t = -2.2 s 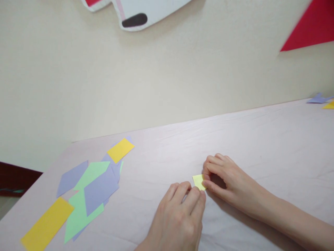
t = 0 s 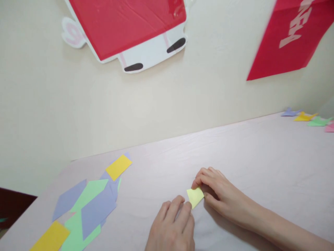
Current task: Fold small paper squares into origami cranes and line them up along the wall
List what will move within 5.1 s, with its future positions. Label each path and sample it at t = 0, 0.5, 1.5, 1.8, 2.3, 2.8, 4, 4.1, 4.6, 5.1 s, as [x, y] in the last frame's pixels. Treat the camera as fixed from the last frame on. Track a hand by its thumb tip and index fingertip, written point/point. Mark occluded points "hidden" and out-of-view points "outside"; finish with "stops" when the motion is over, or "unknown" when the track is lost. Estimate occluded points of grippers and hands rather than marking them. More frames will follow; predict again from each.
pale yellow folded origami paper: [195, 197] [193, 194] [185, 201] [185, 200] [185, 200] [185, 200] [182, 199] [182, 199] [184, 199] [184, 198]
left hand: [183, 219]/[192, 220] [187, 212]/[205, 199] [180, 204]/[183, 212] [177, 199]/[180, 206] [177, 199]/[181, 204] [177, 199]/[181, 204] [176, 201]/[181, 199] [175, 202]/[182, 199] [176, 200]/[181, 204] [176, 200]/[180, 205]
right hand: [210, 194]/[195, 193] [203, 180]/[197, 173] [195, 204]/[194, 209] [192, 199]/[194, 207] [193, 198]/[193, 207] [196, 211]/[190, 216] [196, 211]/[187, 210] [197, 212]/[187, 210] [198, 214]/[183, 209] [197, 215]/[183, 209]

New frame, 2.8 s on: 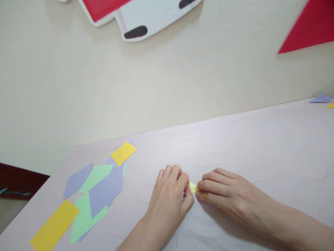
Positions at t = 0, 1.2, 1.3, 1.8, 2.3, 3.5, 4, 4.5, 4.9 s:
left hand: [183, 186]/[188, 191] [182, 188]/[188, 187] [181, 189]/[188, 187] [183, 188]/[188, 191] [183, 187]/[187, 192] [183, 191]/[190, 190] [186, 191]/[190, 190] [177, 199]/[188, 188] [186, 184]/[197, 184]
right hand: [205, 200]/[198, 204] [205, 200]/[194, 197] [206, 200]/[195, 198] [207, 203]/[190, 197] [206, 203]/[190, 196] [208, 190]/[193, 186] [199, 187]/[193, 187] [206, 191]/[192, 187] [203, 184]/[201, 189]

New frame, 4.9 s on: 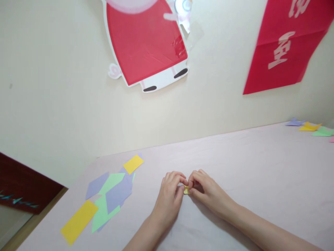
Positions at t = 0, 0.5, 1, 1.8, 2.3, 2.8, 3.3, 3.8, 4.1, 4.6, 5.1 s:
pale yellow folded origami paper: [186, 190] [187, 188] [190, 183] [191, 185] [190, 183] [191, 190] [190, 188] [190, 188] stops
left hand: [180, 188]/[188, 187] [182, 182]/[187, 180] [186, 175]/[187, 178] [187, 180]/[190, 182] [186, 180]/[187, 181] [185, 184]/[192, 185] [183, 194]/[194, 189] [187, 192]/[192, 195] [185, 190]/[193, 193] [189, 188]/[193, 190] [188, 184]/[190, 187]
right hand: [194, 189]/[191, 191] [188, 183]/[189, 189] [187, 177]/[190, 181] [188, 173]/[192, 180] [188, 177]/[193, 182] [195, 183]/[192, 185] [195, 186]/[194, 191] [194, 184]/[194, 190] [195, 183]/[194, 189] [195, 182]/[194, 188] [199, 178]/[195, 184]

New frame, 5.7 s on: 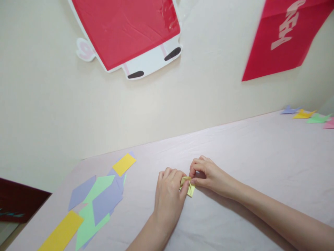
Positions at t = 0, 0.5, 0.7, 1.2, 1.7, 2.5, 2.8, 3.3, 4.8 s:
pale yellow folded origami paper: [188, 185] [188, 186] [188, 186] [187, 186] [187, 187] [182, 172] [183, 173] [188, 176] [183, 174]
left hand: [186, 180]/[188, 183] [184, 178]/[187, 179] [184, 177]/[185, 181] [182, 175]/[189, 179] [184, 175]/[186, 179] [186, 171]/[190, 168] [189, 177]/[192, 176] [191, 177]/[195, 178] [185, 169]/[185, 177]
right hand: [190, 180]/[192, 181] [190, 183]/[188, 180] [190, 178]/[189, 181] [189, 179]/[190, 180] [189, 178]/[189, 180] [187, 168]/[191, 172] [185, 171]/[185, 172] [188, 171]/[185, 173] [186, 163]/[191, 171]

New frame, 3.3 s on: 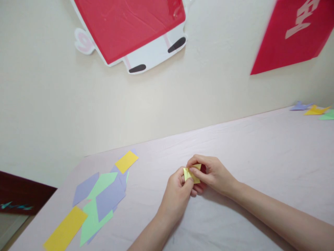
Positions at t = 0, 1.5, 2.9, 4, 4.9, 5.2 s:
pale yellow folded origami paper: [192, 174] [186, 172] [186, 172] [188, 167] [192, 184] [194, 184]
left hand: [195, 176]/[199, 176] [189, 167]/[188, 175] [189, 166]/[189, 171] [195, 169]/[197, 168] [192, 191]/[196, 183] [189, 200]/[197, 189]
right hand: [192, 169]/[189, 172] [190, 161]/[195, 169] [198, 149]/[203, 158] [188, 167]/[194, 171] [198, 176]/[194, 179] [200, 191]/[196, 188]

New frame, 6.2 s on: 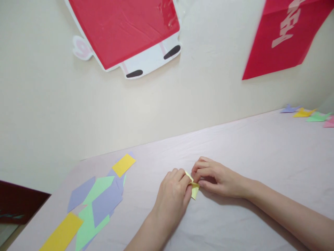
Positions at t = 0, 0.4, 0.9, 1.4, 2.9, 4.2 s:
pale yellow folded origami paper: [193, 186] [196, 188] [196, 188] [192, 187] [192, 186] [190, 170]
left hand: [188, 185]/[192, 189] [190, 183]/[192, 186] [191, 181]/[192, 184] [190, 178]/[191, 186] [190, 173]/[191, 180] [197, 173]/[202, 173]
right hand: [199, 182]/[199, 189] [197, 179]/[197, 184] [196, 178]/[196, 183] [194, 179]/[196, 180] [192, 180]/[194, 179] [192, 168]/[192, 168]

